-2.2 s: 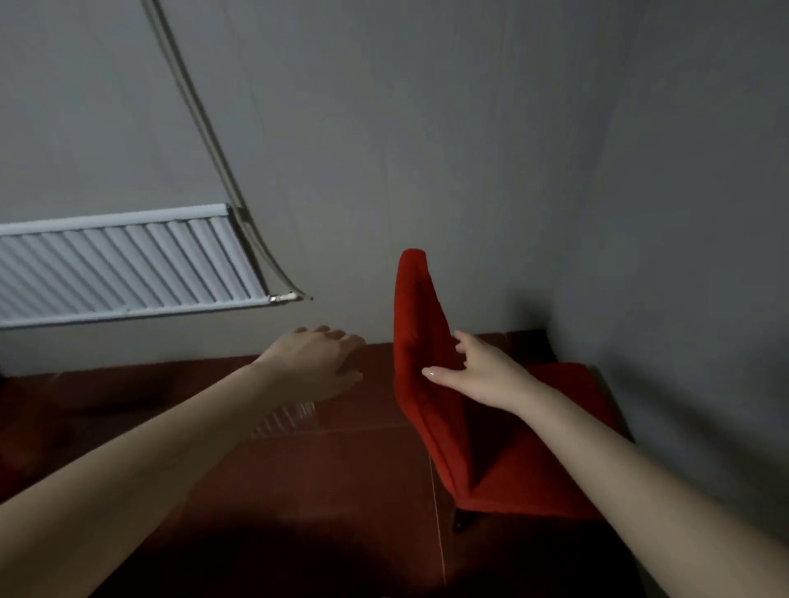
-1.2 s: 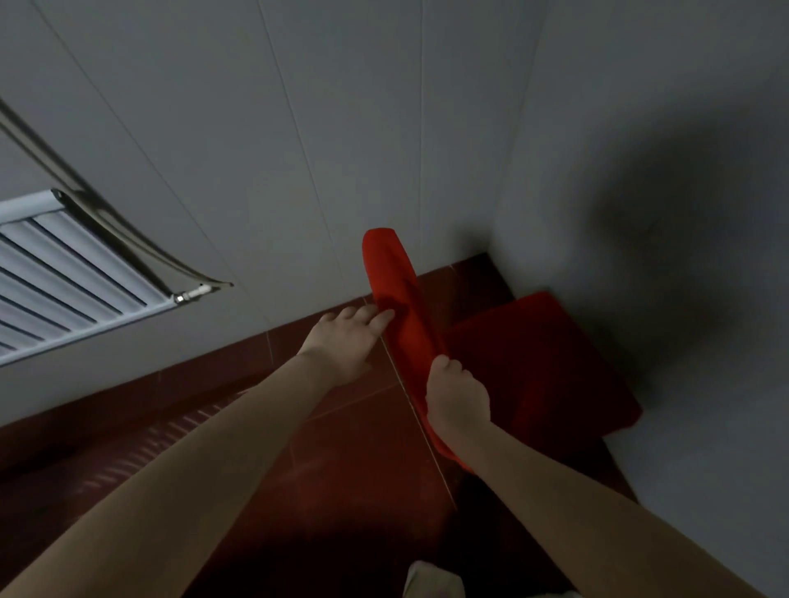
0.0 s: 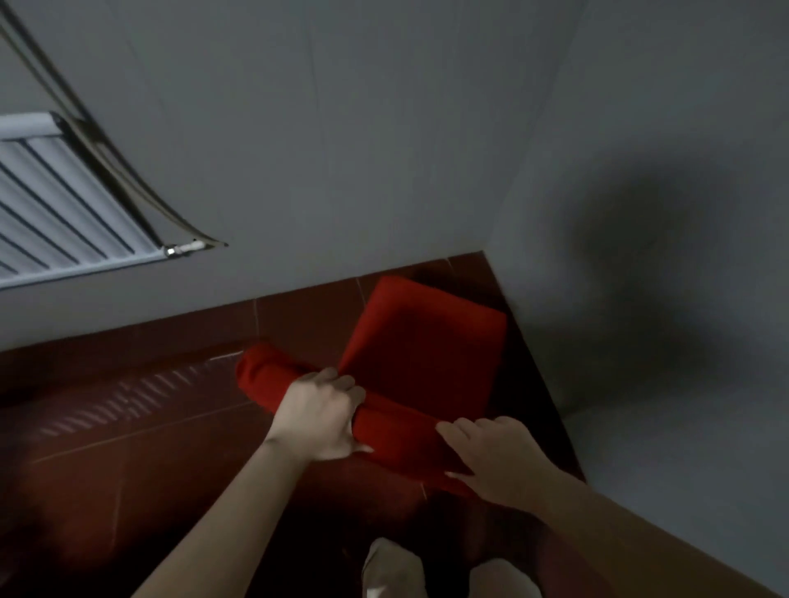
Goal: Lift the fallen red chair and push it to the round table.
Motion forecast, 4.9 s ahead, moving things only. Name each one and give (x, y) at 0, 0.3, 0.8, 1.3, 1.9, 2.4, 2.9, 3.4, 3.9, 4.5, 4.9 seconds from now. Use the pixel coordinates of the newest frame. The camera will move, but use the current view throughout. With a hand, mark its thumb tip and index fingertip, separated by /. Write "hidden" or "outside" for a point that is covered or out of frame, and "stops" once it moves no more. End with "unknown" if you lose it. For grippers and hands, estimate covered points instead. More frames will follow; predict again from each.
red fabric-covered chair: (401, 401) (371, 398) (369, 381) (432, 415) (541, 466) (522, 436) (486, 468) (405, 580) outside outside outside
left hand: (370, 460)/(347, 417) (392, 446)/(349, 421) (318, 389)/(297, 433) (391, 458)/(387, 499) (597, 513)/(621, 537) (600, 459)/(624, 456) (559, 499)/(580, 490) outside outside outside (177, 587)/outside
right hand: (445, 480)/(442, 428) (438, 429)/(436, 382) (427, 356)/(444, 372) (471, 378)/(488, 382) (555, 382)/(553, 373) (500, 365)/(495, 354) (431, 419)/(424, 403) (356, 542)/(354, 512) outside outside (149, 446)/(98, 466)

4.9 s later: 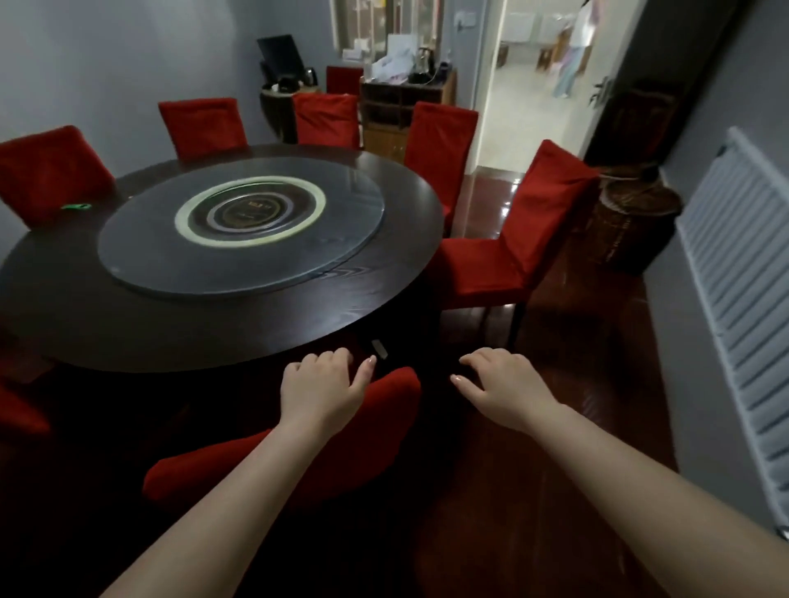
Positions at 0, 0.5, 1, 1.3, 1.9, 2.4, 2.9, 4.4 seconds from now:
left hand: (370, 357)/(348, 366) (546, 287)/(518, 291) (597, 253)/(576, 247) (610, 209)/(595, 207) (610, 170)/(591, 172) (586, 174)/(560, 179) (588, 165)/(562, 176) (569, 174)/(574, 192)
right hand: (453, 373)/(461, 355) (630, 311)/(629, 295) (682, 240)/(671, 232) (706, 208)/(697, 207) (674, 176)/(667, 179) (617, 152)/(609, 155) (578, 139)/(572, 142) (536, 162)/(536, 167)

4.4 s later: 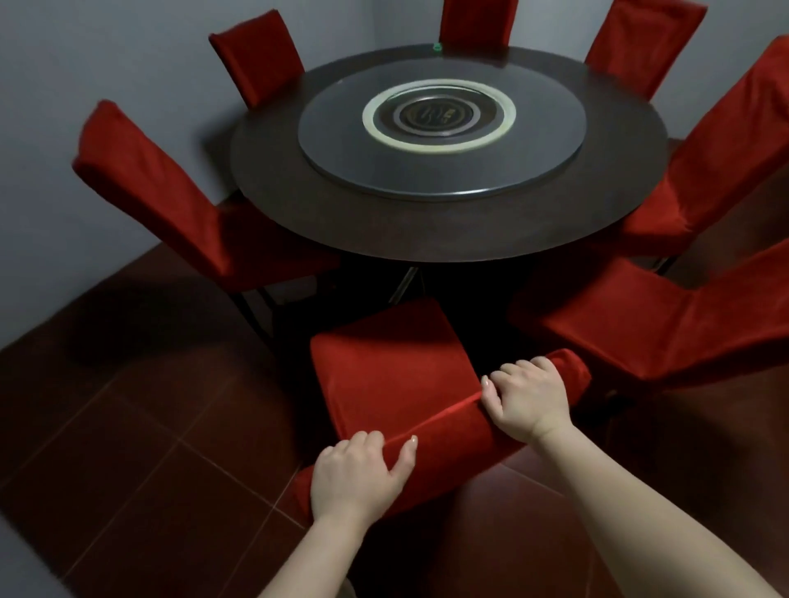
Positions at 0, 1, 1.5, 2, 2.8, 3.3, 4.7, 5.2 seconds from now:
red fabric-covered chair: (425, 419) (330, 363) (327, 339) (333, 317) (330, 299) (334, 307) stops
red fabric-covered chair: (690, 327) (690, 327) (690, 327) (690, 327) (690, 327) (690, 327) (690, 327) (773, 289)
left hand: (411, 439)/(375, 464) (243, 308)/(226, 316) (242, 265)/(229, 272) (261, 238)/(245, 245) (239, 234)/(241, 215) (300, 239)/(319, 199) outside outside
right hand: (486, 371)/(505, 395) (313, 312)/(326, 339) (305, 271)/(315, 297) (317, 243)/(324, 267) (318, 263)/(346, 250) (360, 263)/(401, 235) outside outside

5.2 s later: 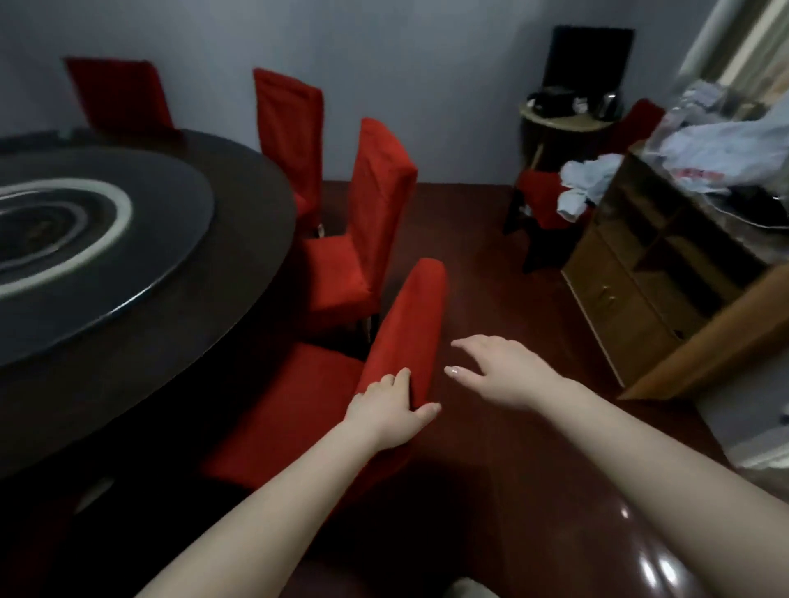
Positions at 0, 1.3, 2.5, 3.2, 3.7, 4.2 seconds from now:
red fabric-covered chair: (376, 376) (351, 390) (290, 416) (271, 394) (269, 391) (255, 401)
left hand: (436, 402)/(402, 363) (386, 386)/(385, 408) (236, 409)/(242, 437) (212, 374)/(218, 401) (214, 369)/(219, 398) (230, 364)/(222, 390)
right hand: (445, 365)/(451, 337) (402, 306)/(412, 310) (314, 334)/(335, 336) (284, 302)/(305, 307) (285, 299)/(305, 305) (298, 302)/(305, 301)

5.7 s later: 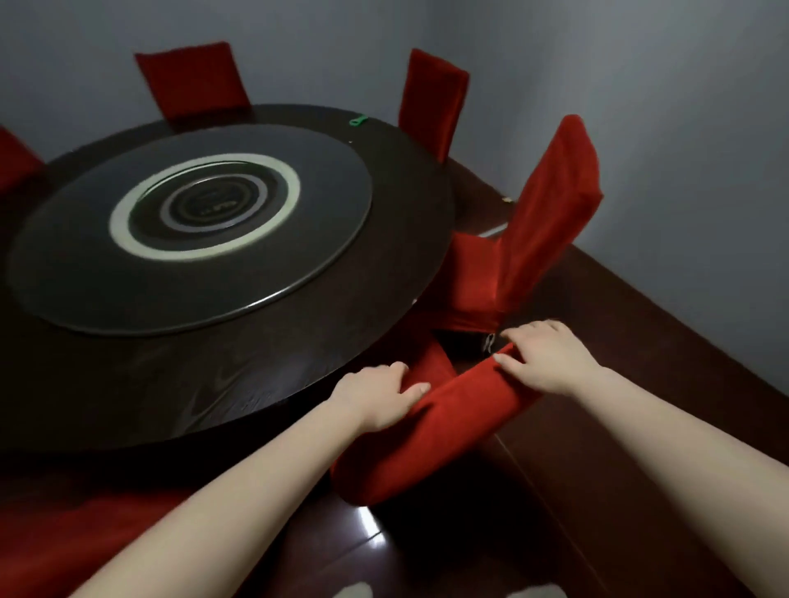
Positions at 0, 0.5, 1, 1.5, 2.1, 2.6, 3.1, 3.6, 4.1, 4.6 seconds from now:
red fabric-covered chair: (438, 413) (430, 416) (434, 417) (485, 375) (476, 377) (475, 385) (475, 390) (480, 387) (481, 388) (476, 381)
left hand: (426, 383)/(402, 365) (426, 420)/(403, 438) (406, 401)/(399, 432) (487, 357)/(482, 377) (490, 359)/(483, 384) (504, 377)/(471, 410) (512, 385)/(476, 412) (508, 363)/(484, 387) (505, 371)/(488, 400) (510, 369)/(518, 404)
right hand: (493, 355)/(502, 341) (505, 378)/(524, 383) (504, 372)/(522, 384) (543, 307)/(553, 309) (544, 308)/(558, 316) (548, 315)/(560, 324) (547, 310)/(557, 318) (544, 294)/(554, 298) (544, 297)/(553, 303) (548, 299)/(553, 306)

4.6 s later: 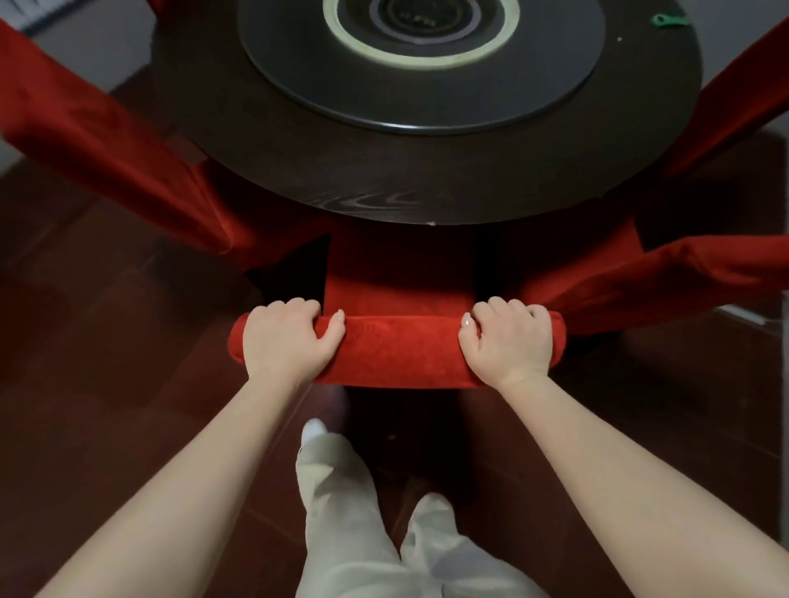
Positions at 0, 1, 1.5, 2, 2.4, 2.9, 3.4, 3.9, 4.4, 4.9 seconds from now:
red fabric-covered chair: (401, 335) (410, 334) (390, 350) stops
red fabric-covered chair: (641, 277) (641, 277) (641, 277) (641, 277) (651, 284) (610, 290) (629, 285) (667, 265) (677, 247) (657, 249)
left hand: (338, 310)/(309, 337) (406, 270)/(385, 273) (761, 251)/(709, 231) outside outside/(787, 159) (724, 227)/(684, 252) (772, 220)/(744, 262) outside/(786, 242) outside outside
right hand: (468, 314)/(481, 333) (533, 320)/(552, 292) outside outside outside outside outside outside outside outside

